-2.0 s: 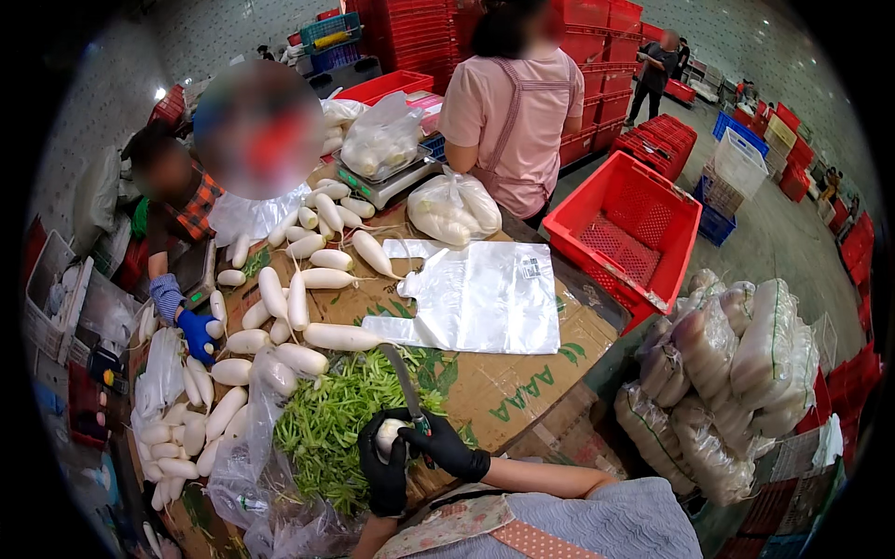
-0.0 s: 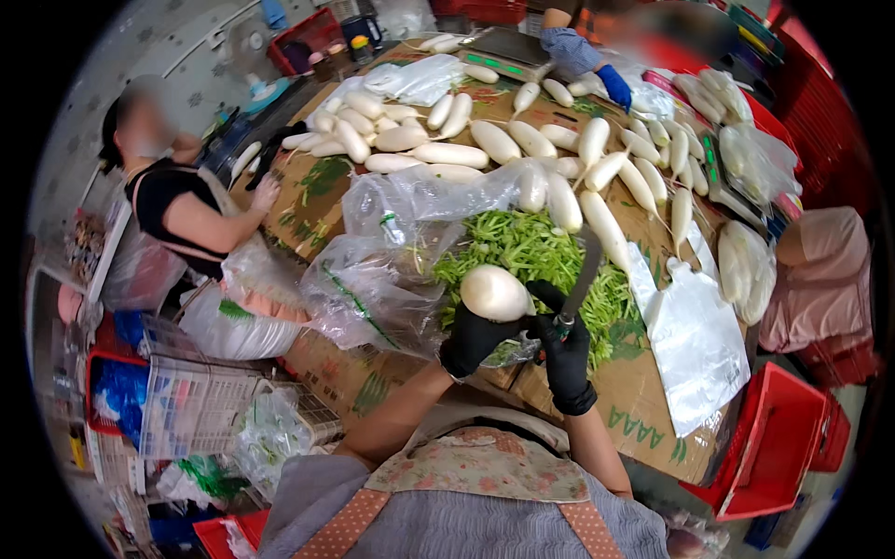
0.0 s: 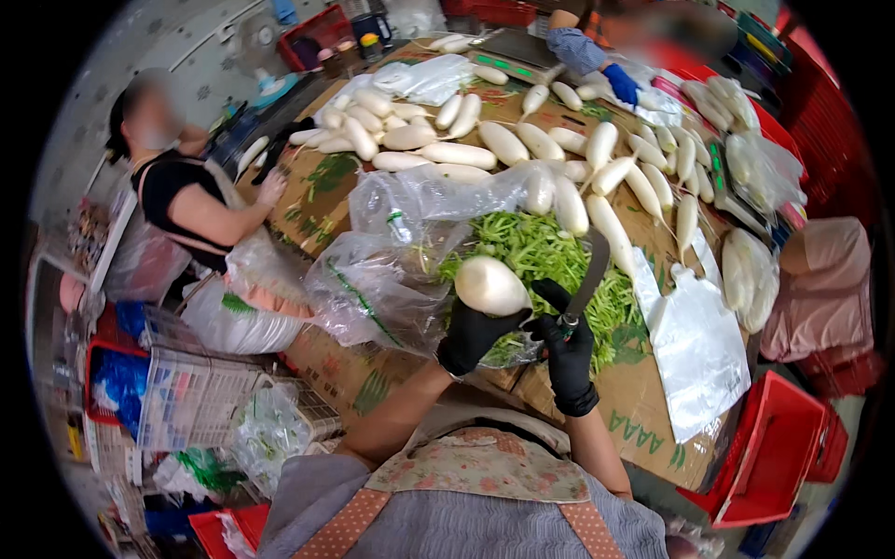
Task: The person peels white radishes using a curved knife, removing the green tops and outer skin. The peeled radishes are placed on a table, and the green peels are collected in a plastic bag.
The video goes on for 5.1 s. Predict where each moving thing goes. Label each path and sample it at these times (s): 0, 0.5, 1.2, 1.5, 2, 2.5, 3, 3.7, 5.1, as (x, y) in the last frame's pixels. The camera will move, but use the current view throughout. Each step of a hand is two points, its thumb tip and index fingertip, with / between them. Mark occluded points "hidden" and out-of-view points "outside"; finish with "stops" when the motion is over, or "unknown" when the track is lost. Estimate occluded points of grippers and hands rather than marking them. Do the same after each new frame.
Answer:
large white radish: (491, 286) (428, 290) (448, 299) (468, 308) hidden hidden hidden hidden hidden
curved knife: (587, 284) (451, 286) (589, 280) (594, 335) (666, 378) (672, 387) stops
pile of green radish tops: (543, 273) (543, 273) (543, 273) (543, 273) (537, 280) (520, 268) (449, 236) (451, 238) (472, 229)
clear plastic bag with green stripe: (403, 266) (403, 266) (403, 266) (403, 266) (403, 266) (403, 266) (447, 235) (429, 213) (439, 180)
left hand: (524, 318)/(502, 283) (450, 328)/(416, 284) (462, 344)/(441, 285) (484, 304)/(485, 285) (564, 386)/(608, 359) (533, 329)/(546, 290) (383, 233)/(389, 227) (363, 309)/(371, 314) (442, 276)/(435, 252)
right hand: (542, 317)/(549, 289) (503, 307)/(490, 267) (586, 294)/(587, 278) (589, 351)/(598, 339) (652, 399)/(672, 392) (561, 284)/(575, 272) (479, 226)/(488, 204) (556, 212)/(565, 201) (556, 247)/(568, 203)

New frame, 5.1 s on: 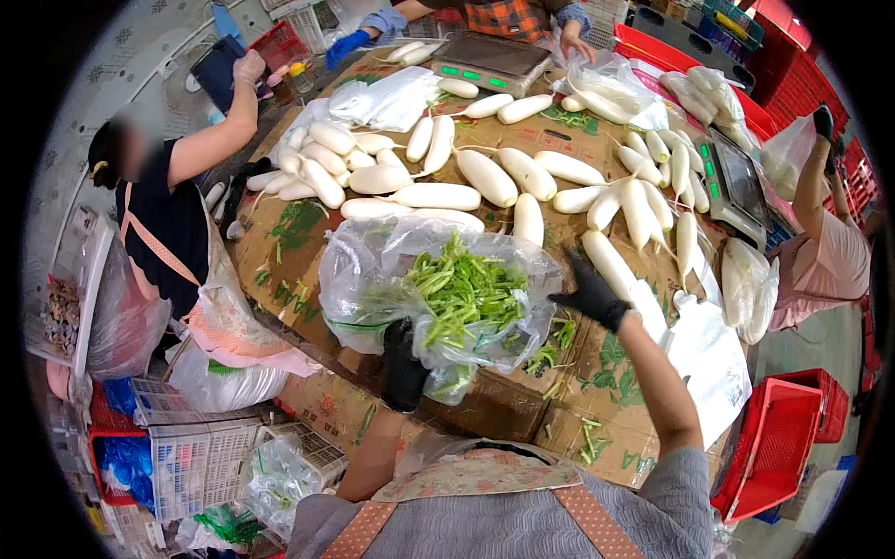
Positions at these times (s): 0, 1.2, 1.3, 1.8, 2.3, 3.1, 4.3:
pile of green radish tops: (464, 293) (420, 282) (416, 280) (424, 286) (417, 286) (433, 293) (434, 316)
clear plastic bag with green stripe: (434, 296) (406, 266) (398, 264) (406, 271) (402, 275) (404, 288) (412, 290)
handful of green stem scraps: (551, 347) (542, 344) (533, 343) (530, 414) (551, 323) hidden hidden
left hand: (439, 352)/(427, 325) (356, 275)/(362, 264) (352, 276)/(356, 266) (358, 279)/(358, 272) (352, 293)/(349, 283) (414, 331)/(385, 299) (369, 293)/(363, 284)
right hand: (555, 295)/(565, 245) (557, 344)/(577, 312) (548, 330)/(563, 299) (527, 443)/(527, 407) (540, 320)/(544, 314) (373, 253)/(366, 221) (365, 256)/(369, 261)

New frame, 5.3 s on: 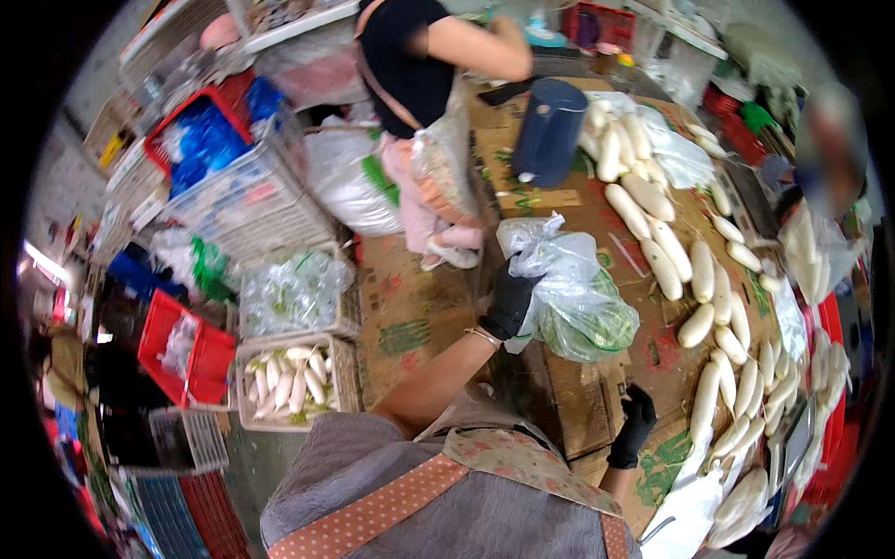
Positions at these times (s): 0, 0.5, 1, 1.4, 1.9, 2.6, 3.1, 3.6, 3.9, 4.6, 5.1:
pile of green radish tops: (590, 319) (347, 309) (297, 287) (297, 287) (297, 287) (297, 287) (297, 287) (297, 287) (297, 287) hidden hidden
clear plastic bag with green stripe: (571, 296) (324, 294) (299, 285) (299, 285) (299, 285) (299, 285) (299, 285) (299, 285) (299, 285) hidden hidden
left hand: (544, 268)/(544, 254) (275, 277)/(270, 264) (386, 385)/(391, 370) (466, 394)/(475, 386) (575, 478)/(622, 453) (594, 429)/(601, 426) (295, 279)/(293, 267) (380, 378)/(380, 364) (396, 393)/(405, 378) (396, 488)/(401, 484) (382, 517)/(385, 514)
right hand: (637, 399)/(634, 388) (597, 382)/(596, 378) (601, 385)/(599, 380) (595, 410)/(594, 401) (609, 555)/(628, 554) (638, 532)/(660, 536) (571, 475)/(599, 467) (491, 538)/(490, 539) outside (287, 502)/(290, 502) (248, 469)/(255, 468)

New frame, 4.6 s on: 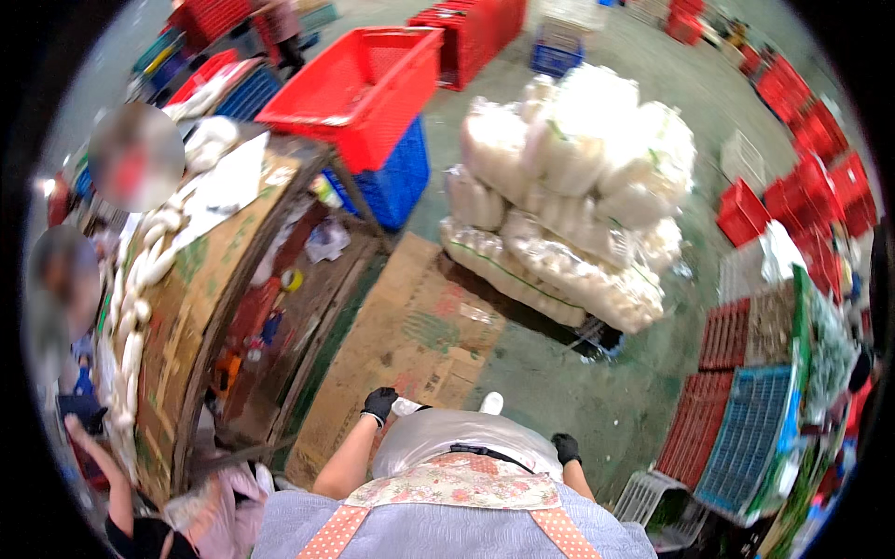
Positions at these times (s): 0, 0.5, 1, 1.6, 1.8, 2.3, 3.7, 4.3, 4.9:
left hand: (396, 395)/(395, 393) (442, 375)/(441, 375) (496, 354)/(494, 354) (603, 303)/(599, 301) (629, 278)/(625, 274) (731, 266)/(729, 263) (681, 193)/(672, 192) (674, 192)/(663, 189) (665, 216)/(651, 210)
right hand: (551, 440)/(550, 436) (577, 486)/(570, 482) (591, 467)/(592, 464) (691, 369)/(687, 368) (693, 315)/(691, 319) (693, 221)/(688, 222) (643, 126)/(645, 134) (643, 123)/(643, 133) (649, 118)/(647, 127)

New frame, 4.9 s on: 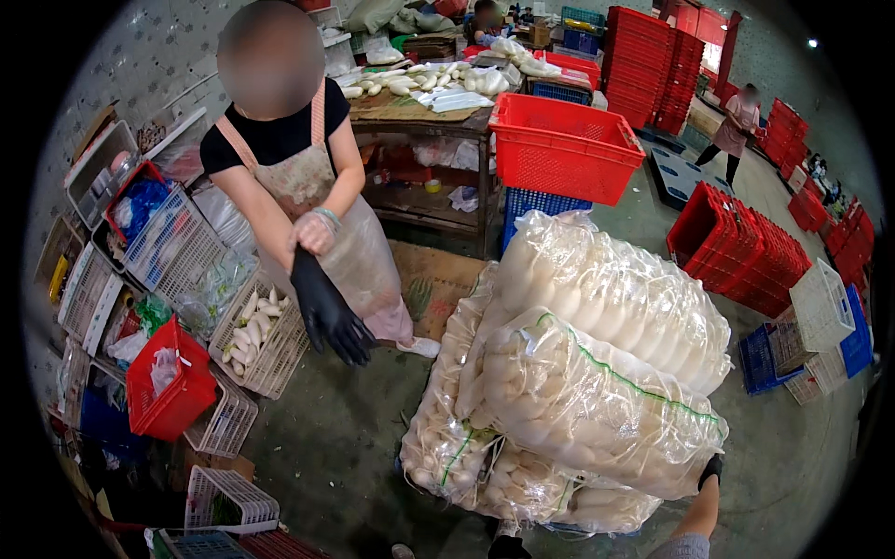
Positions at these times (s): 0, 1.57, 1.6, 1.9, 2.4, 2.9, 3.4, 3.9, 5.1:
large clear sack of radishes: (594, 405) (605, 427) (596, 430) (545, 454) (402, 420) (372, 335) (326, 252) (321, 181) (333, 96)
left hand: (507, 406)/(519, 396) (505, 342)/(512, 338) (507, 355)/(514, 351) (470, 360)/(477, 350) (327, 263)/(339, 246) (238, 201)/(247, 191) (269, 326)/(274, 329) (322, 244)/(334, 248) (328, 118)/(320, 124)
right hand: (719, 444)/(707, 451) (707, 479)/(695, 484) (704, 483)/(692, 488) (618, 556)/(609, 555) outside/(430, 558) (391, 486)/(392, 490) (354, 353)/(351, 359) (368, 172)/(362, 172) (376, 107)/(385, 97)

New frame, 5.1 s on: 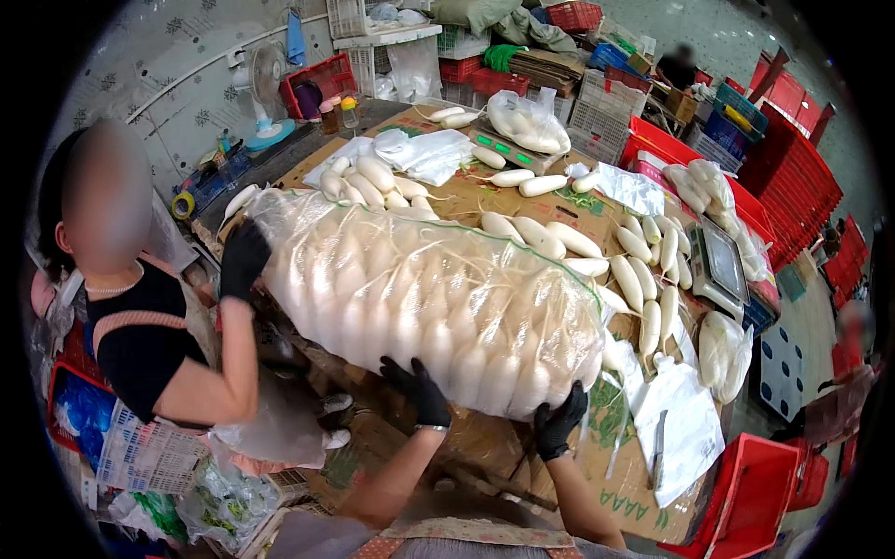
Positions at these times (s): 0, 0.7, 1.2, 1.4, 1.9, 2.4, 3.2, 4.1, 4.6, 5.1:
curved knife: (659, 447) (651, 470) (648, 461) (602, 451) (561, 422) (701, 384) (568, 387) (599, 394) (562, 316) (486, 258)
large clear sack of radishes: (427, 300) (444, 286) stops
left hand: (407, 365)/(383, 364) (512, 429)/(494, 404) (549, 405)/(550, 379) (552, 399)/(553, 389) (546, 402)/(544, 398) (536, 414)/(523, 411) (549, 401)/(552, 396) (521, 369)/(523, 371) (531, 369)/(532, 377) (501, 421)/(507, 417)
right hand: (544, 403)/(575, 386) (631, 483)/(651, 468) (644, 473)/(652, 460) (597, 464)/(597, 454) (564, 443)/(563, 439) (675, 403)/(673, 408) (564, 403)/(562, 388) (626, 419)/(631, 398) (603, 317)/(588, 300) (505, 273)/(500, 245)

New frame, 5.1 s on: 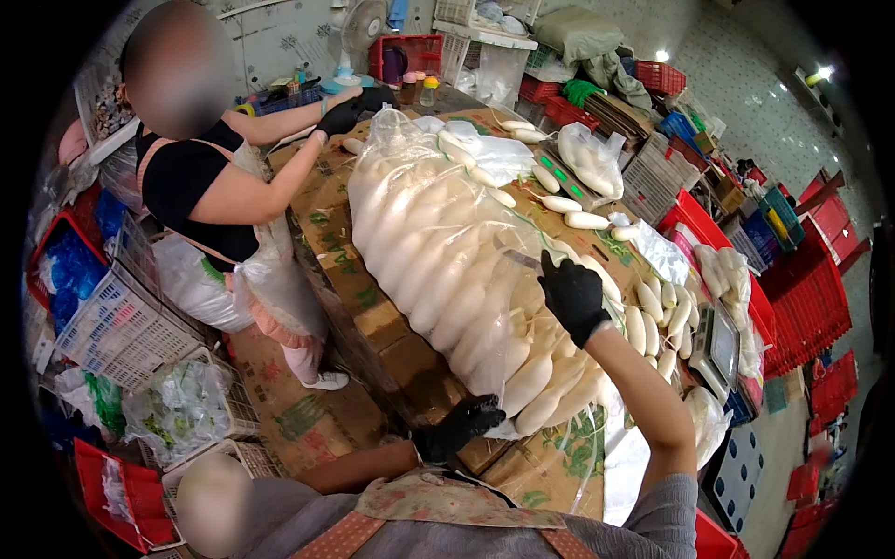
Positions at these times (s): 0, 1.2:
curved knife: (530, 263) (514, 229)
left hand: (498, 415)/(504, 414) (460, 236)/(446, 218)
right hand: (543, 282)/(546, 256) (548, 233)/(542, 221)

